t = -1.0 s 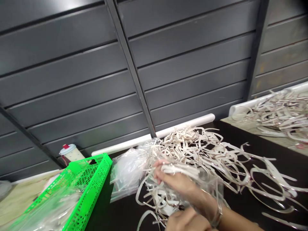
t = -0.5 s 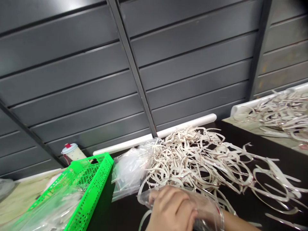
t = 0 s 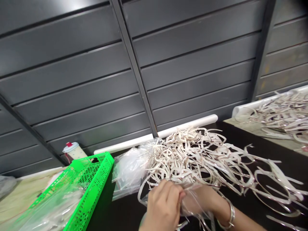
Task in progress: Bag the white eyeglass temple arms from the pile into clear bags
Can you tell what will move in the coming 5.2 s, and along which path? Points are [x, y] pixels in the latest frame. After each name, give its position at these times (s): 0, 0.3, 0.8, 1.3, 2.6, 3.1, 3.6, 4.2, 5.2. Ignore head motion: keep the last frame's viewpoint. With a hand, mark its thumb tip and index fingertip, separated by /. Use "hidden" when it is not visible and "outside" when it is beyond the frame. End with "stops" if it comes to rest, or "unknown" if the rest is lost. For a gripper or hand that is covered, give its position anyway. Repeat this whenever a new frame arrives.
clear zip bag: [185, 200] [170, 190] [165, 184] [150, 189] [174, 186] [173, 182] [169, 176] [149, 176] hidden
bundle of white temple arms: [173, 196] [169, 206] [165, 204] [147, 210] [172, 199] [172, 195] [169, 189] [174, 186] hidden
left hand: [178, 191]/[183, 197] [157, 176]/[160, 181] [142, 169]/[143, 173] [128, 170]/[131, 177] [160, 171]/[160, 179] [159, 173]/[159, 179] [152, 166]/[151, 173] [157, 177]/[149, 158] unknown

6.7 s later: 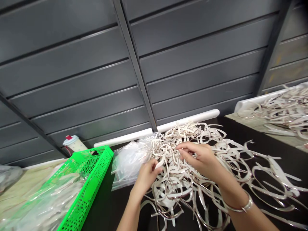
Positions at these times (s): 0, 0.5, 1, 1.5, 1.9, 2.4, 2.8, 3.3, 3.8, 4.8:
bundle of white temple arms: [160, 164] [161, 170] [160, 158] [154, 160] [158, 163] [159, 159] [159, 158] [160, 160] [160, 160] [161, 162]
left hand: [160, 168]/[159, 172] [169, 176]/[167, 176] [161, 167]/[163, 161] [162, 168]/[155, 155] [167, 175]/[165, 161] [164, 175]/[164, 168] [160, 171]/[159, 165] [161, 172]/[160, 167] [162, 174]/[162, 170] [153, 165]/[156, 161]
right hand: [180, 150]/[175, 153] [174, 154]/[170, 158] [176, 153]/[171, 156] [164, 163]/[162, 162] [160, 166]/[162, 166] [160, 169]/[160, 166] [166, 170]/[170, 169] [160, 177]/[165, 176] [162, 173]/[165, 175] [157, 180]/[157, 176]

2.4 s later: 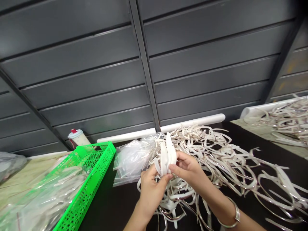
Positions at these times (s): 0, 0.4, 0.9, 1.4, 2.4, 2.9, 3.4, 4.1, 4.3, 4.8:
bundle of white temple arms: [166, 158] [167, 156] [167, 158] [167, 158] [168, 160] [180, 153] [169, 163] [163, 168] [161, 172] [157, 173]
left hand: [170, 173]/[170, 167] [166, 169]/[165, 163] [167, 171]/[166, 165] [168, 172]/[168, 169] [161, 163]/[163, 159] [157, 161]/[164, 161] [154, 160]/[162, 163] [163, 171]/[170, 170] [163, 169]/[169, 170] [148, 159]/[151, 156]
right hand: [168, 167]/[167, 164] [174, 168]/[177, 167] [167, 174]/[172, 174] [169, 171]/[172, 173] [163, 178]/[164, 174] [170, 169]/[168, 167] [168, 184]/[168, 184] [163, 190]/[164, 189] [164, 196]/[159, 185] [167, 184]/[164, 181]

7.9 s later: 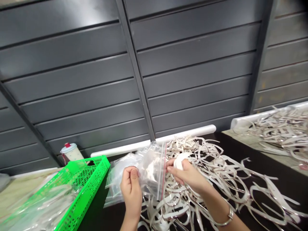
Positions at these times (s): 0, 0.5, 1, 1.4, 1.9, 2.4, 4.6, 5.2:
bundle of white temple arms: [181, 159] [177, 163] [177, 165] [172, 173] [171, 174] [180, 165] hidden hidden
clear zip bag: [149, 170] [151, 174] [157, 185] [162, 195] [161, 196] [163, 186] [172, 201] [164, 194]
left hand: [134, 169]/[138, 176] [135, 171]/[139, 179] [144, 173]/[146, 177] [160, 181]/[156, 192] [159, 182]/[155, 198] [148, 183]/[149, 177] [192, 222]/[199, 213] [154, 191]/[160, 178]
right hand: [166, 167]/[165, 169] [164, 173]/[166, 174] [159, 177]/[166, 180] [156, 195]/[162, 194] [156, 200]/[163, 197] [163, 184]/[170, 187] unknown

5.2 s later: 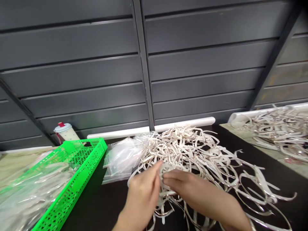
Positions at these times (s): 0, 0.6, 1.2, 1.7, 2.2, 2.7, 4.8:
bundle of white temple arms: hidden [163, 186] [158, 177] [161, 168] [167, 177] hidden [20, 206]
clear zip bag: [165, 176] [162, 173] [157, 165] [161, 160] [168, 167] [164, 182] [41, 182]
left hand: [156, 173]/[163, 161] [137, 153]/[126, 140] [143, 149]/[144, 152] [150, 151]/[149, 158] [152, 153]/[153, 158] [160, 163]/[162, 169] [78, 156]/[73, 148]
right hand: [170, 189]/[162, 190] [178, 155]/[177, 160] [166, 156]/[164, 162] [175, 160]/[177, 166] [179, 143]/[176, 145] [164, 163]/[166, 173] [188, 142]/[184, 141]

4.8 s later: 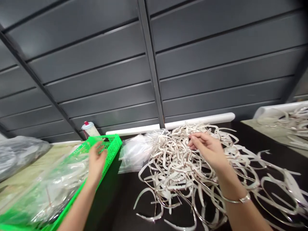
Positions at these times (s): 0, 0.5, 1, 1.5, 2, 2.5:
few white temple arms: hidden hidden [164, 144] [164, 149] [138, 141] [125, 144]
left hand: [99, 148]/[95, 142] [162, 146]/[164, 145] [156, 146]/[158, 145] [165, 150]/[166, 157] [140, 142]/[145, 145] [126, 148]/[131, 152]
right hand: [193, 138]/[190, 138] [174, 150]/[172, 152] [170, 144]/[172, 151] [167, 146]/[169, 148] [175, 138]/[174, 132] [178, 139]/[178, 136]

